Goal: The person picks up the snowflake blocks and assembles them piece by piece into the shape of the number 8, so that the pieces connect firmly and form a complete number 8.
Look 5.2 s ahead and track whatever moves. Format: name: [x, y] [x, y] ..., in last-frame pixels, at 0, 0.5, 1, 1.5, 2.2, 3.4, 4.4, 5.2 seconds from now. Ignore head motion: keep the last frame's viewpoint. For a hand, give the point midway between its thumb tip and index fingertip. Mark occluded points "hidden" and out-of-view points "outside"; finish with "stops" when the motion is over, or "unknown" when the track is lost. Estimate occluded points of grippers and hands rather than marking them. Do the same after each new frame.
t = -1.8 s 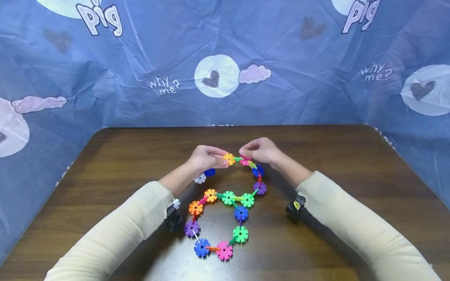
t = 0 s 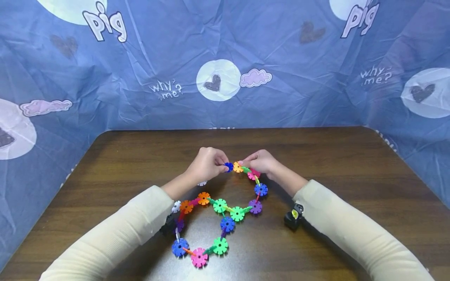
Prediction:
multicolored snowflake block assembly: [220, 206] [220, 208] [228, 205] [236, 201] [231, 200] [228, 200] stops
blue snowflake block: [229, 167] [232, 166] [236, 170] [245, 166] [241, 163] [241, 163] [247, 166] [246, 164]
white snowflake block: [202, 183] [202, 183] [202, 183] [202, 180] [228, 165] [233, 165] [238, 166] [238, 164]
pink snowflake block: hidden hidden hidden [207, 165] hidden hidden hidden [215, 170]
left hand: [226, 166] [230, 167] [220, 169] [202, 179] [226, 163] [229, 164] [214, 166] [214, 165]
right hand: [238, 164] [239, 164] [241, 164] [249, 161] [246, 158] [246, 159] [238, 162] [237, 160]

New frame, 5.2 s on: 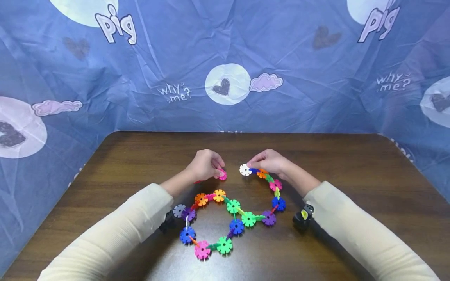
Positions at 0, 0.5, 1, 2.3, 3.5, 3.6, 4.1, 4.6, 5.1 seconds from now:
multicolored snowflake block assembly: [233, 206] [231, 205] [227, 201] [248, 191] [245, 188] stops
blue snowflake block: [254, 170] [253, 170] [255, 169] [288, 177] [279, 176] stops
white snowflake block: [245, 169] [244, 169] [245, 168] [281, 173] [272, 171] [271, 170] [268, 171] [270, 170] [273, 170]
pink snowflake block: [221, 175] [233, 170] [238, 168] [272, 170] [264, 169] stops
red snowflake block: hidden hidden hidden [195, 179] [249, 170] [250, 170] [253, 171] [254, 170] [255, 168]
left hand: [221, 170] [232, 169] [237, 170] [201, 172] [246, 167] [247, 168] stops
right hand: [245, 166] [244, 165] [247, 164] [274, 166] [268, 165] [267, 165] [264, 165] [260, 162] [254, 165]

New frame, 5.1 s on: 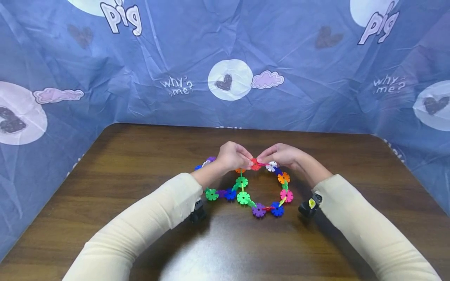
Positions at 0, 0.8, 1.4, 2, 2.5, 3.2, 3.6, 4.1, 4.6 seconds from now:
multicolored snowflake block assembly: [242, 183] [243, 182] [244, 182] [242, 183] [239, 181] [233, 174] [237, 173] stops
blue snowflake block: [278, 171] [282, 173] [282, 174] [281, 176] [278, 177] [271, 184] [275, 179] [276, 185] [275, 189]
white snowflake block: [271, 166] [275, 167] [276, 168] [275, 170] [273, 170] [269, 175] [271, 170] [273, 177] [272, 181]
pink snowflake block: [263, 164] [266, 164] [267, 166] [266, 167] [264, 166] [263, 169] [263, 165] [266, 170] [264, 175]
white snowflake block: [175, 198] [175, 198] [176, 199] [229, 172] [245, 167] [249, 162] [249, 161] [252, 165] [249, 172]
left hand: [249, 161] [185, 183] [177, 196] [225, 170] [241, 164] [246, 161] [247, 162] [233, 165] [237, 171]

